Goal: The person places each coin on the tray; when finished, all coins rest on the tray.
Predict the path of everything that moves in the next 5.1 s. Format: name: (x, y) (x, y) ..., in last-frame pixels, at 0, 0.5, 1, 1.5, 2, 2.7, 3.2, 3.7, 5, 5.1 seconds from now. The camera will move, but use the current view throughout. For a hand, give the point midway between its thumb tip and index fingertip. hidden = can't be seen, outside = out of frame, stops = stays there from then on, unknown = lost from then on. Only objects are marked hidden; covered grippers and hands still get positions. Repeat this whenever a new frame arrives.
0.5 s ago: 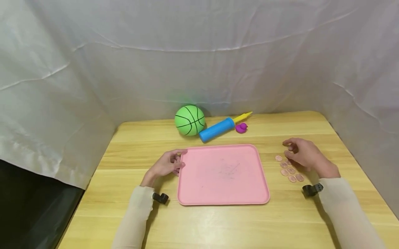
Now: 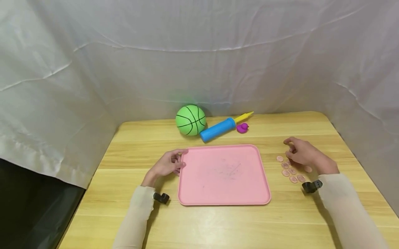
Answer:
small pink coin: hidden (289, 153) (279, 153) (260, 151) (236, 155) (212, 156) (203, 160) stops
right hand: (286, 148) (288, 154) (283, 153) (265, 150) (241, 154) (216, 155) (206, 159) (200, 161) (247, 155) (251, 155)

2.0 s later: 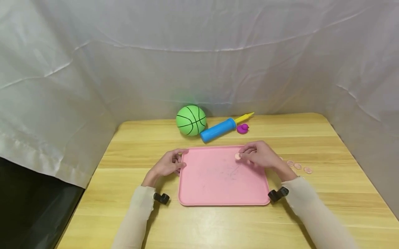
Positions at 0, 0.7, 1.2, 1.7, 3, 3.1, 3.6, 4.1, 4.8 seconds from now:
small pink coin: (238, 156) (214, 157) (204, 161) (198, 162) (201, 160) stops
right hand: (241, 155) (217, 156) (206, 160) (201, 161) (247, 156) (251, 156) (265, 153) (280, 152) (279, 156)

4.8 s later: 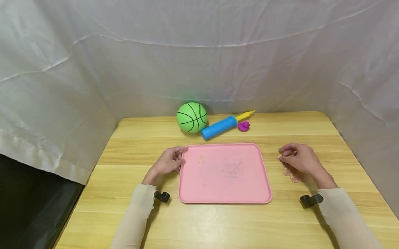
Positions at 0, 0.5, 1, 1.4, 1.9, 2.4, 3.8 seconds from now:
small pink coin: (280, 158) (280, 158) (280, 158) (280, 158) (280, 158) hidden (259, 149)
right hand: (280, 155) (279, 155) (278, 155) (278, 155) (278, 154) (279, 154) (261, 148)

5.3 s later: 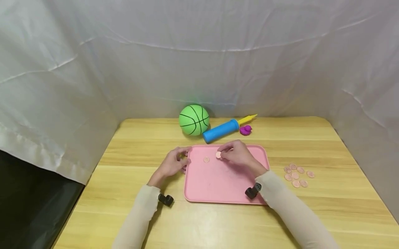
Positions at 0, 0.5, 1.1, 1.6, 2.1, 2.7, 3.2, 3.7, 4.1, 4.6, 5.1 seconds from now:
right hand: (221, 153) (216, 156) (221, 153) (237, 151) (250, 155) (270, 155) (283, 159) (283, 165) (285, 166) stops

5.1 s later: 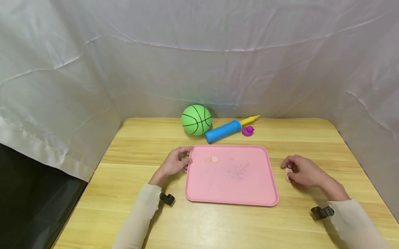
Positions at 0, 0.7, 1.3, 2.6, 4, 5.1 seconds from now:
small pink coin: (288, 170) (283, 169) (274, 165) (231, 166) (221, 159) (222, 159)
right hand: (286, 171) (284, 168) (276, 165) (233, 164) (222, 156) (237, 154)

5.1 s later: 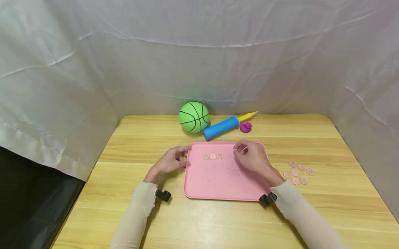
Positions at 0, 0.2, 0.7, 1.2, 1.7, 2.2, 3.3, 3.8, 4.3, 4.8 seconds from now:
small pink coin: (292, 164) (292, 164) hidden hidden hidden hidden (293, 162) (284, 160) (272, 157) (258, 158)
right hand: (236, 152) (243, 150) (264, 150) (280, 152) (289, 160) (291, 161) (291, 162) (284, 159) (271, 157) (259, 157)

